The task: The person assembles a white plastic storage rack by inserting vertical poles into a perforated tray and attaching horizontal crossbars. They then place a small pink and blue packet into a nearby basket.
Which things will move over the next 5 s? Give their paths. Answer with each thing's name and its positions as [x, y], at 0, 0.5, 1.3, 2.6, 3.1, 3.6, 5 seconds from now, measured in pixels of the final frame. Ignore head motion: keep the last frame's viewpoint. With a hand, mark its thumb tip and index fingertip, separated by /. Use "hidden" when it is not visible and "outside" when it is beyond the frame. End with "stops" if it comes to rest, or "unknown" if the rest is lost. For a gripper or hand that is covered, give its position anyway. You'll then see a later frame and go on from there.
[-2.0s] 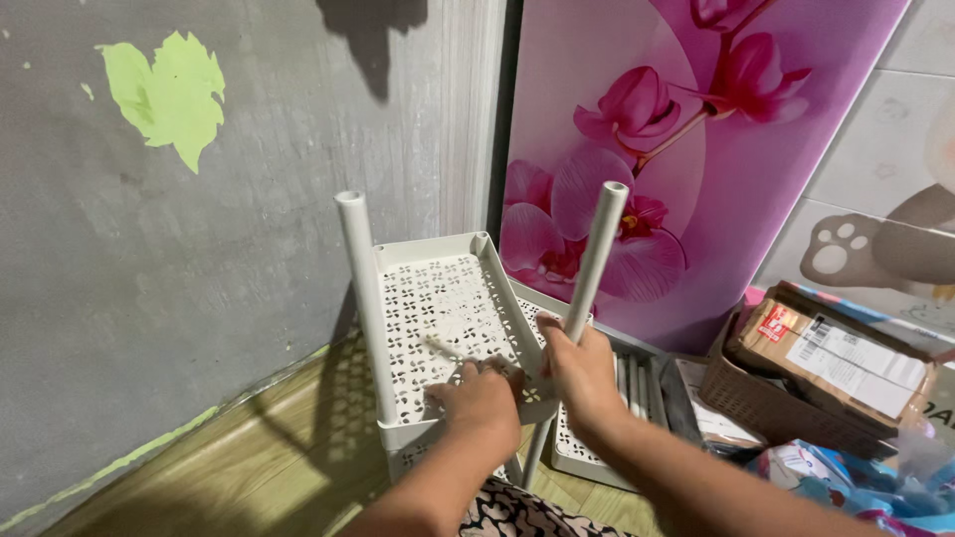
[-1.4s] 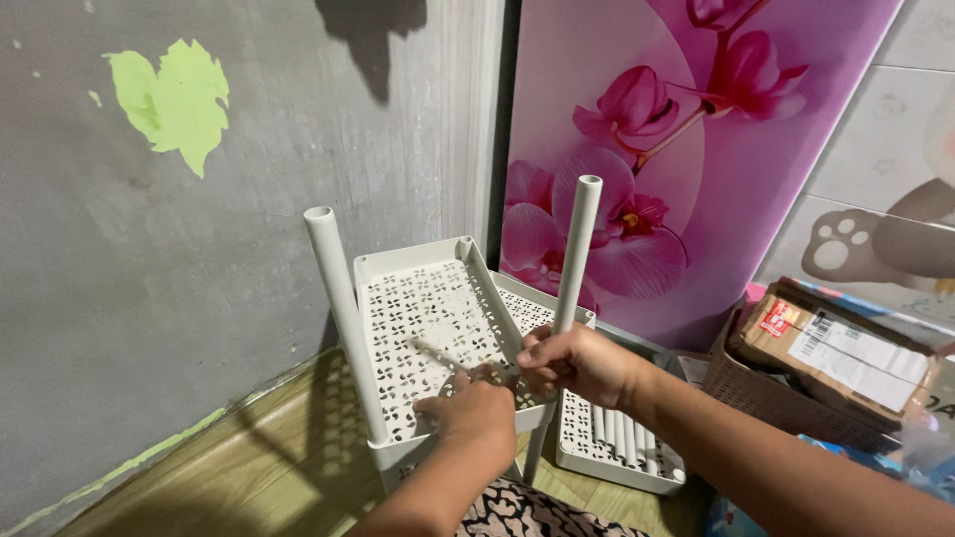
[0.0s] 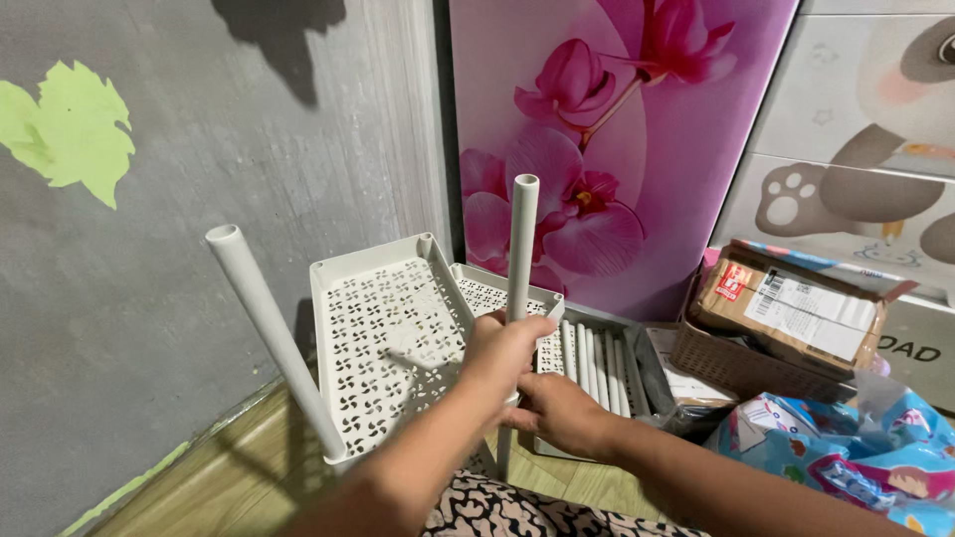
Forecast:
white plastic pole: [518, 286] [513, 294] [508, 294] [513, 271] [513, 250] [497, 231] [517, 244]
white plastic storage rack: [400, 351] [407, 346] [401, 345] [398, 336] [394, 329] [392, 321] [400, 318]
left hand: [546, 314]/[538, 334] [537, 285]/[538, 331] [522, 340]/[511, 328] [454, 417]/[460, 386] [460, 402]/[460, 389] [456, 392]/[459, 383] [465, 395]/[467, 387]
right hand: [494, 418]/[504, 406] [510, 430]/[510, 416] [489, 432]/[494, 406] [488, 341]/[486, 343] [483, 314]/[482, 337] [465, 292]/[492, 317] [480, 312]/[501, 322]

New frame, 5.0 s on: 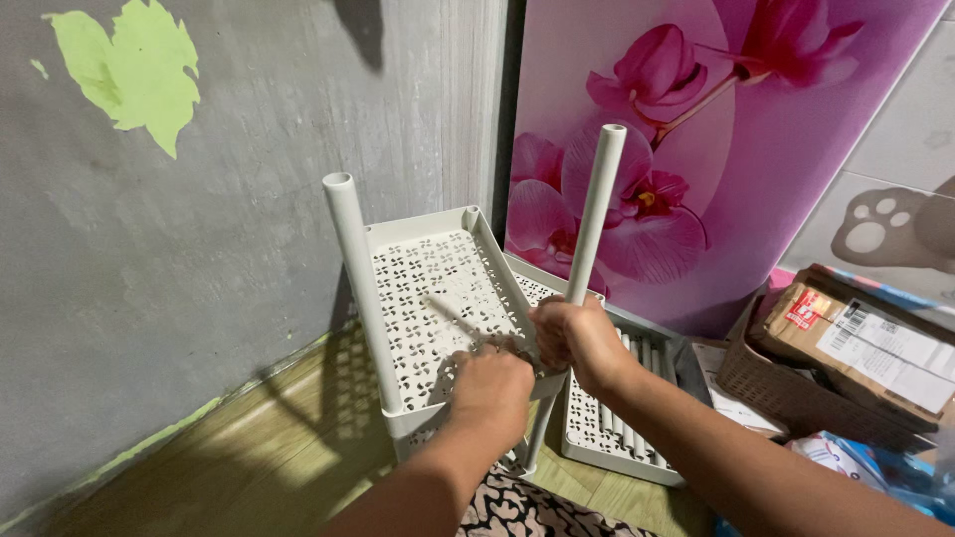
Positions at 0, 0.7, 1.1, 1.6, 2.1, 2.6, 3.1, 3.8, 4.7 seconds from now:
white plastic pole: [586, 248] [601, 266] [596, 251] [592, 253] [591, 243] [596, 241] [592, 246] [595, 252] [602, 287]
white plastic storage rack: [448, 310] [446, 318] [452, 314] [448, 311] [449, 307] [451, 305] [446, 308] [440, 322] [443, 341]
left hand: [508, 400]/[510, 391] [512, 401]/[515, 391] [508, 406]/[510, 393] [513, 386]/[512, 378] [514, 384]/[512, 365] [513, 383]/[515, 374] [551, 348]/[536, 308] [571, 337]/[570, 330] [595, 399]/[589, 380]
right hand: [536, 316]/[559, 330] [558, 296]/[550, 323] [549, 331]/[572, 341] [555, 300]/[548, 313] [546, 301]/[561, 328] [547, 330]/[549, 328] [573, 314]/[582, 313] [564, 311]/[564, 311] [560, 252]/[594, 292]

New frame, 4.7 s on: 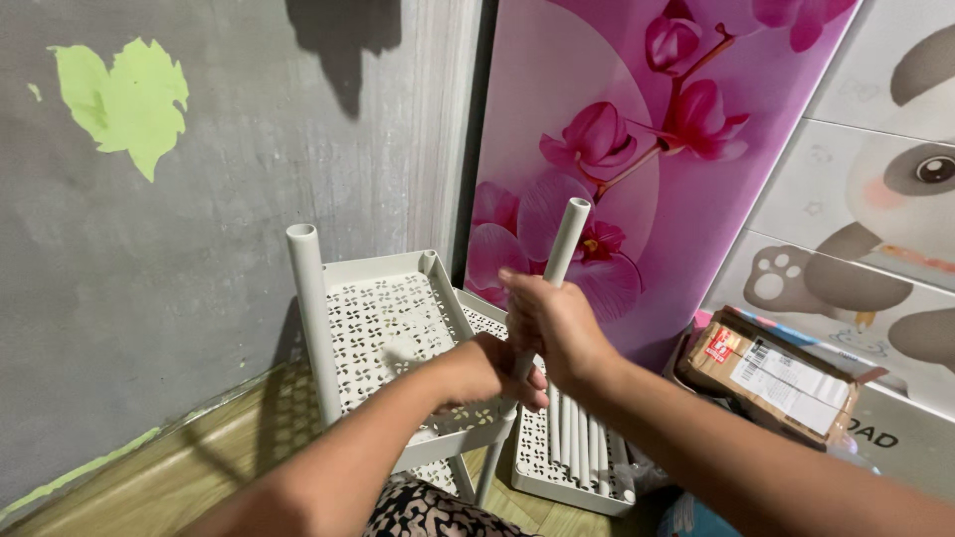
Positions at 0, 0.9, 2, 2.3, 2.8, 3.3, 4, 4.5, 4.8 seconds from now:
white plastic pole: [543, 309] [530, 298] [532, 292] [540, 292] [515, 280] [492, 291] [604, 416] hidden hidden
white plastic storage rack: [406, 352] [396, 350] [392, 346] [397, 347] [395, 345] [391, 346] [374, 333] [368, 325] [362, 319]
left hand: [538, 407]/[533, 392] [497, 457]/[495, 358] [485, 434]/[497, 374] [489, 427]/[499, 358] [492, 434]/[470, 397] [465, 423]/[487, 366] [475, 401]/[469, 327] [472, 386]/[466, 316] [470, 376]/[464, 311]
right hand: [509, 277]/[536, 311] [504, 256]/[519, 299] [500, 304]/[504, 316] [503, 320]/[504, 344] [480, 324]/[515, 334] [476, 348]/[471, 357] [605, 430]/[594, 422] [582, 420]/[583, 407] [585, 416]/[580, 409]

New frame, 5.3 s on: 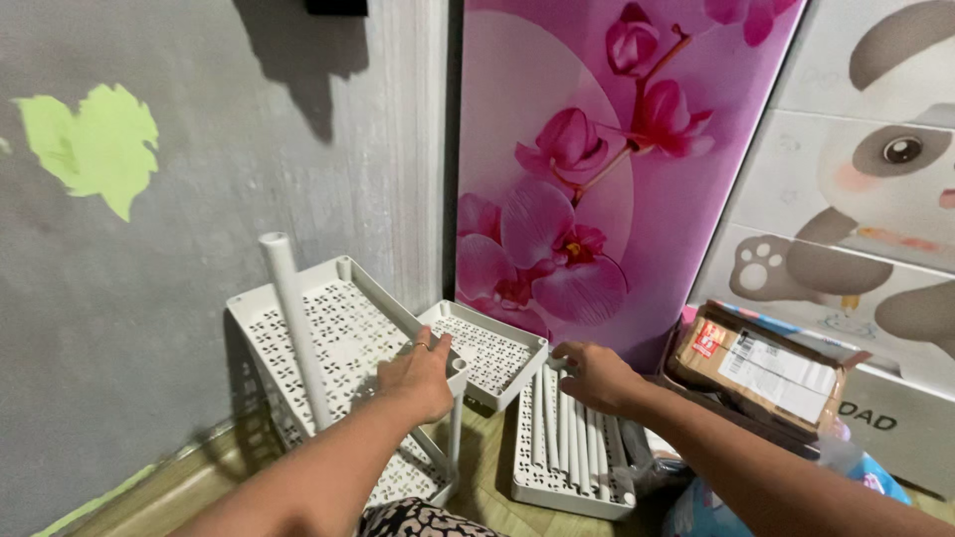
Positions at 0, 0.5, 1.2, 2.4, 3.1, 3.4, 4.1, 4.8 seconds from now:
white plastic pole: [298, 334] [298, 334] [342, 327] [519, 297] [511, 294] [509, 287] [508, 280] [519, 291]
white plastic storage rack: [340, 346] [334, 354] [342, 358] [371, 361] [330, 425] [333, 424] [335, 421] [340, 419]
left hand: [443, 398]/[442, 335] [402, 419]/[390, 436] [365, 355]/[362, 358] [429, 414]/[437, 403] [463, 428]/[455, 368] [475, 430]/[462, 381] [475, 426]/[466, 390] [477, 428]/[471, 384]
right hand: [563, 386]/[558, 355] [460, 359]/[451, 321] [472, 413]/[446, 373] [497, 365]/[496, 366] [485, 315]/[484, 340] [475, 321]/[498, 343] [474, 330]/[495, 348] [483, 333]/[509, 351]

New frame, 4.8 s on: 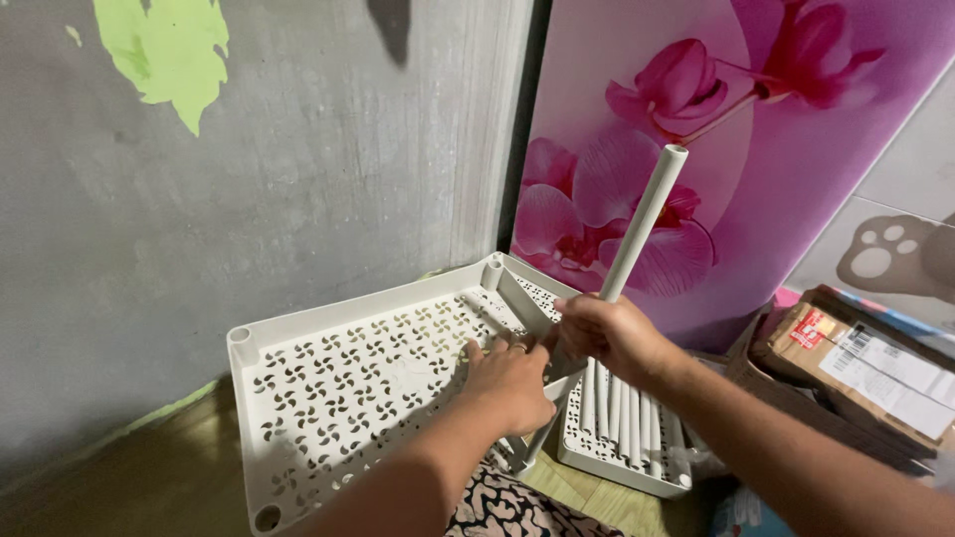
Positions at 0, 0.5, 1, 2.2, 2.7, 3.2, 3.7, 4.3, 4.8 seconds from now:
white plastic pole: [625, 261] [611, 260] [619, 268] [627, 280] [601, 265] [619, 255] [608, 254] [613, 258] [615, 262]
left hand: [542, 405]/[537, 355] [533, 400]/[533, 342] [575, 375]/[557, 323] [629, 344]/[598, 332] [526, 454]/[523, 359] [518, 418]/[515, 393] [520, 413]/[545, 373] [514, 412]/[513, 388] [518, 414]/[543, 380]
right hand: [562, 303]/[591, 327] [574, 319]/[587, 330] [577, 330]/[574, 323] [574, 377]/[569, 371] [567, 349]/[564, 341] [577, 287]/[572, 324] [556, 301]/[589, 320] [574, 295]/[573, 310] [554, 310]/[593, 328]

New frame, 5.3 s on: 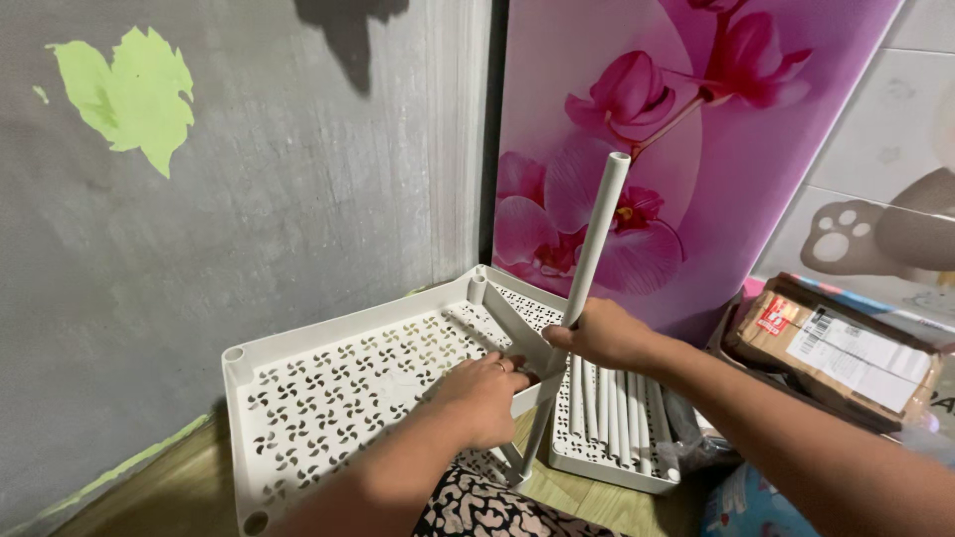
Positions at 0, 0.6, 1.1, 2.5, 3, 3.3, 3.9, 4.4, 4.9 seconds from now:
white plastic pole: [586, 264] [598, 266] [595, 268] [598, 276] [589, 264] [587, 263] [585, 255] [584, 252] [545, 228]
left hand: [500, 416]/[528, 380] [540, 427]/[535, 376] [605, 291]/[598, 281] [622, 278]/[603, 313] [608, 285]/[596, 315] [586, 320]/[588, 315] [601, 313]/[569, 297] [589, 305]/[571, 299] [565, 250]/[534, 266]
right hand: [546, 334]/[560, 337] [568, 361]/[565, 347] [545, 369]/[544, 374] [545, 369]/[530, 369] [538, 358]/[532, 352] [543, 368]/[536, 347] [544, 366]/[538, 344] [546, 368]/[565, 359] [551, 357]/[552, 353]

